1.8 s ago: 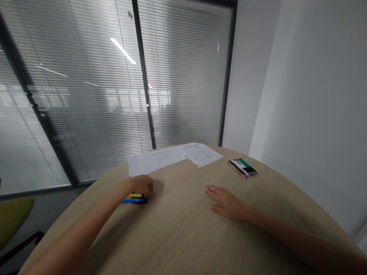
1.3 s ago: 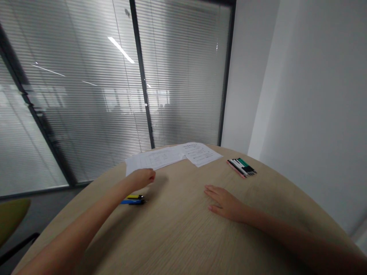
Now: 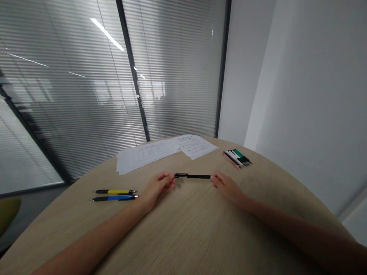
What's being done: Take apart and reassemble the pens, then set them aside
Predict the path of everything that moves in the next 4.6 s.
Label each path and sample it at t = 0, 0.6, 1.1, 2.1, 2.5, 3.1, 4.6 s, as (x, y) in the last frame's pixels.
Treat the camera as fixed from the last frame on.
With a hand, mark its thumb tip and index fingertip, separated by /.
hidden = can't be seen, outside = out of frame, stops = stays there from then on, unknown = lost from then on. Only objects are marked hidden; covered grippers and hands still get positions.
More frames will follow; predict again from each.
black retractable pen: (193, 176) (193, 180) (195, 182) (191, 185) (174, 190) (164, 204) (168, 203)
left hand: (175, 176)/(174, 178) (180, 186)/(179, 186) (182, 187)/(182, 186) (176, 175)/(181, 174) (168, 167)/(171, 169) (168, 172)/(161, 180) (166, 170)/(162, 181)
right hand: (212, 177)/(214, 185) (211, 178)/(213, 186) (212, 176)/(215, 188) (205, 201)/(210, 201) (207, 190)/(207, 194) (207, 195)/(203, 182) (207, 194)/(203, 182)

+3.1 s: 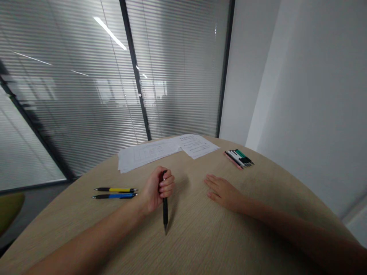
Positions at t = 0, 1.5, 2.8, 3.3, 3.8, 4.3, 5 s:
black retractable pen: (165, 202) (169, 202) (200, 182) (198, 184) (196, 181) (198, 182) (195, 180)
left hand: (169, 171)/(162, 179) (168, 169)/(163, 180) (186, 192)/(186, 185) (186, 190)/(187, 190) (184, 183)/(183, 191) (185, 185)/(186, 187) (182, 181)/(183, 186)
right hand: (208, 195)/(204, 182) (208, 194)/(204, 182) (214, 174)/(219, 183) (212, 177)/(215, 184) (212, 176)/(210, 179) (214, 176)/(220, 188) (212, 178)/(211, 180)

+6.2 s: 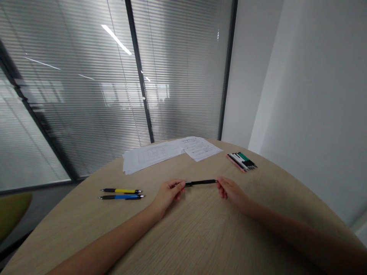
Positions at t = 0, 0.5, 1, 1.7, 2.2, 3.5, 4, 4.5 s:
black retractable pen: (200, 183) (200, 183) (201, 184) (201, 185) (200, 187) (194, 184) (193, 185) (191, 181)
left hand: (187, 184)/(187, 186) (187, 183)/(187, 187) (188, 184)/(187, 190) (188, 185)/(187, 191) (187, 185)/(186, 192) (183, 182)/(183, 186) (182, 183)/(182, 188) (180, 179)/(181, 185)
right hand: (218, 178)/(218, 189) (217, 180)/(218, 188) (219, 180)/(219, 191) (220, 180)/(217, 186) (219, 183)/(220, 194) (210, 179)/(212, 186) (210, 183)/(211, 183) (212, 182)/(213, 181)

